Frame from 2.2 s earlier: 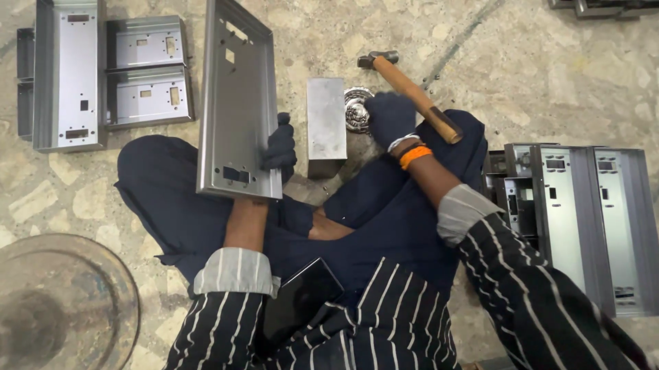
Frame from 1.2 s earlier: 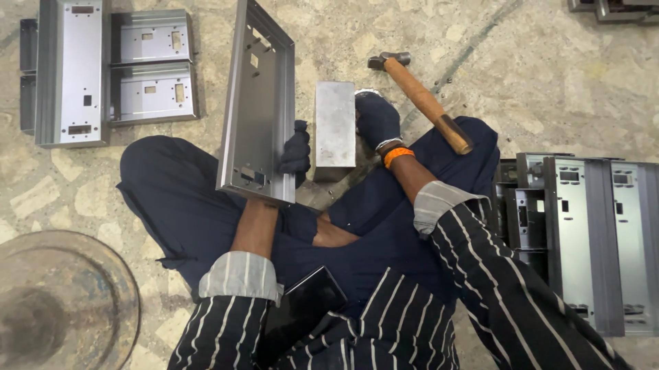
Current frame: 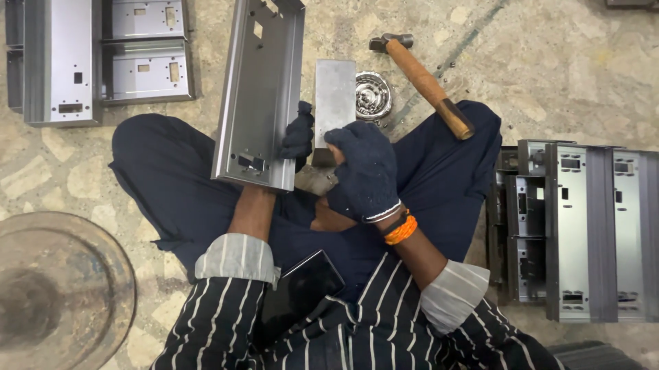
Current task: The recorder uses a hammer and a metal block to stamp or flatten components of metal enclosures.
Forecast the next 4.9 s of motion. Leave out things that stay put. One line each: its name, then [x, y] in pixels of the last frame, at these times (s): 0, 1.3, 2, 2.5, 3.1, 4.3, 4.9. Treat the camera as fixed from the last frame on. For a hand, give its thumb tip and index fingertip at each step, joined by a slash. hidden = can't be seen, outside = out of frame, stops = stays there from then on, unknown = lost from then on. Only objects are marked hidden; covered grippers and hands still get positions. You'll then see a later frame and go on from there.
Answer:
grey metal enclosure tray: [261, 88] [267, 88] [343, 81] stops
left hand: [272, 108]/[304, 107] [271, 107]/[306, 108] [328, 83]/[321, 76] [328, 83]/[322, 73] [329, 79]/[321, 72] [330, 84]/[322, 72] [329, 85]/[323, 77]
right hand: [333, 150]/[331, 140] [350, 146]/[356, 121] [372, 158]/[378, 145] [366, 156]/[371, 137] [366, 155]/[373, 134] stops

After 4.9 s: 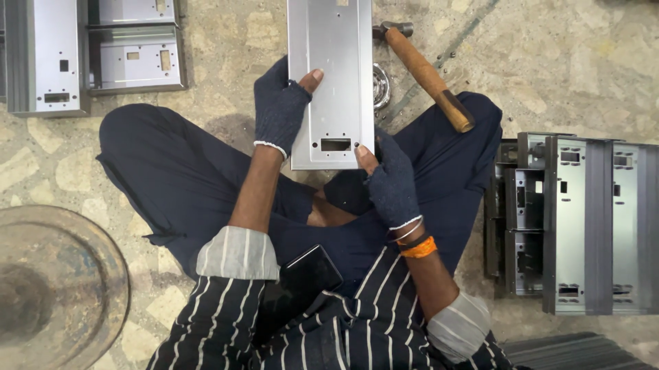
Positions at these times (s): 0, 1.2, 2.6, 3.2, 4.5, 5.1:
wooden-handled hammer: [424, 74] [399, 139] [381, 156] [447, 143] [365, 151] [361, 154]
right hand: [360, 144]/[365, 128] [385, 175]/[396, 158] [371, 188]/[388, 170] [405, 180]/[471, 135] [362, 190]/[384, 181] [358, 189]/[377, 182]

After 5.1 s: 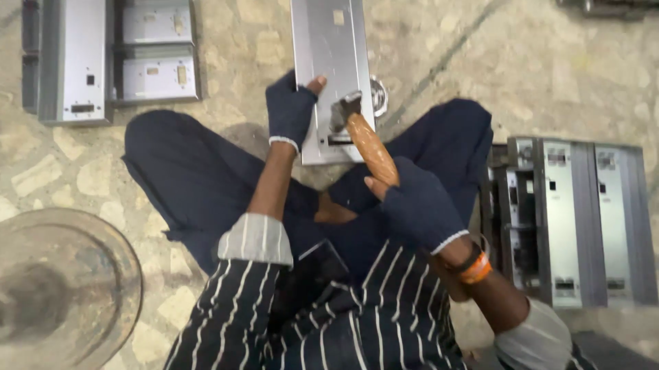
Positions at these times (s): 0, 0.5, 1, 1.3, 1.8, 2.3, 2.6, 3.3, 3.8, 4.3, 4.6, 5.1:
grey metal enclosure tray: [331, 70] [337, 66] [334, 62] [334, 74] [326, 73] [334, 77] [354, 85] [621, 134] [641, 247] [644, 250] [621, 260] [621, 260]
wooden-handled hammer: [371, 149] [413, 80] stops
left hand: [323, 79]/[318, 71] [323, 78]/[317, 69] [323, 79]/[315, 73] [318, 91]/[313, 84] [309, 91]/[308, 88] [313, 97]/[311, 93] [324, 108]/[325, 99] [474, 183]/[469, 162] [468, 186]/[469, 176] [467, 185]/[467, 177] [438, 145]/[441, 136] [331, 78]/[326, 65]
right hand: [370, 181]/[386, 175] [418, 96]/[419, 72] [376, 127]/[374, 133] [362, 168]/[345, 155] [352, 177]/[341, 168] [365, 172]/[354, 159] [433, 153]/[408, 147] [602, 168]/[602, 149] [611, 214]/[636, 219] [610, 212]/[640, 214] [519, 135]/[536, 128] [395, 104]/[394, 89]

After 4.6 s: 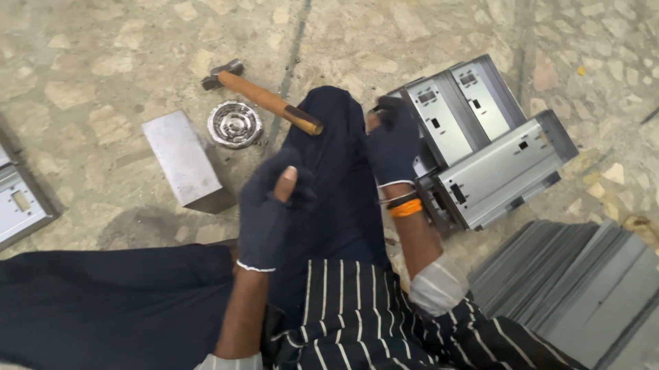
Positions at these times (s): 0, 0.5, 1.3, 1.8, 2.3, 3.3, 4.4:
left hand: [291, 171]/[294, 157] [147, 158]/[137, 145] [151, 181]/[154, 172] [150, 180]/[157, 174] [157, 180]/[160, 172] [164, 183]/[160, 177] [162, 183]/[162, 177]
right hand: [371, 116]/[381, 104] [252, 132]/[244, 119] [227, 137]/[225, 134] [219, 146]/[211, 131] [225, 145]/[222, 142] [249, 140]/[244, 136] [229, 143]/[224, 138]

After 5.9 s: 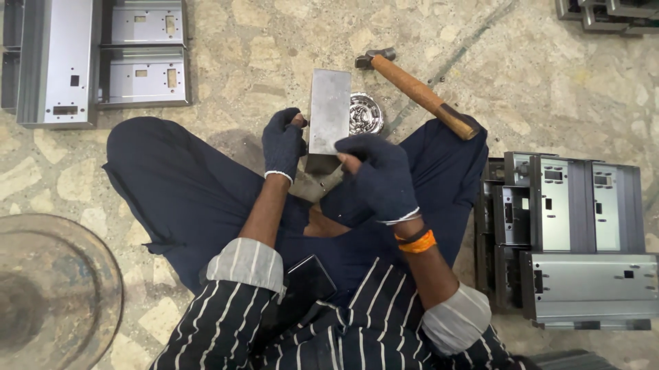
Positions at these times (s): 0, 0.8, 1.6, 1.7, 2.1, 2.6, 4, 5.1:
grey metal enclosure tray: [62, 49] [62, 49] [62, 49] [62, 49] [62, 49] [80, 47] [256, 52] [356, 67]
left hand: [300, 116]/[300, 112] [297, 116]/[298, 113] [297, 116]/[299, 113] [294, 115]/[296, 109] [236, 88]/[238, 65] [143, 116]/[91, 89] [226, 133]/[221, 101] [333, 90]/[331, 84]
right hand: [340, 156]/[342, 147] [340, 152]/[346, 140] [340, 155]/[343, 130] [339, 155]/[343, 138] [274, 176]/[268, 167] [252, 163]/[248, 156] [289, 163]/[298, 117] [369, 154]/[390, 115]

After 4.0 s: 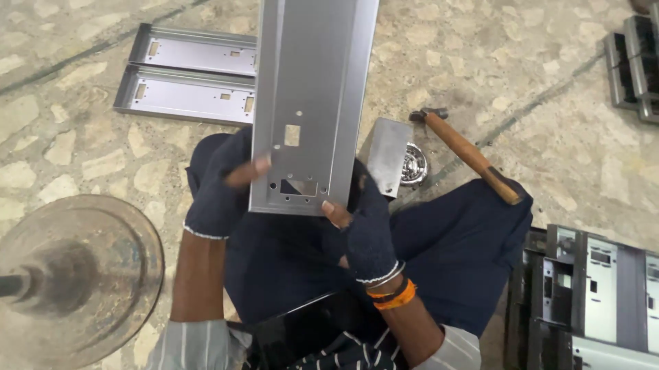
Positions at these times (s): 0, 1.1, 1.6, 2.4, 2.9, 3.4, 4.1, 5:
wooden-handled hammer: [466, 153] [466, 153] [466, 153] [466, 153] [466, 153] [466, 153] [466, 153] [457, 122]
grey metal enclosure tray: [311, 92] [427, 124] [420, 119] [419, 121] [418, 123] [414, 129] [417, 135] [410, 133]
left hand: [269, 161]/[271, 131] [374, 135]/[372, 129] [374, 134]/[370, 124] [375, 135]/[372, 127] [378, 137]/[372, 128] [380, 138]/[373, 128] [382, 140]/[374, 134] [375, 136]/[372, 132]
right hand: [322, 199]/[338, 157] [398, 202]/[426, 168] [395, 200]/[421, 171] [396, 198]/[422, 169] [400, 197]/[424, 170] [402, 197]/[425, 171] [401, 195]/[422, 170] [453, 132]/[463, 127]

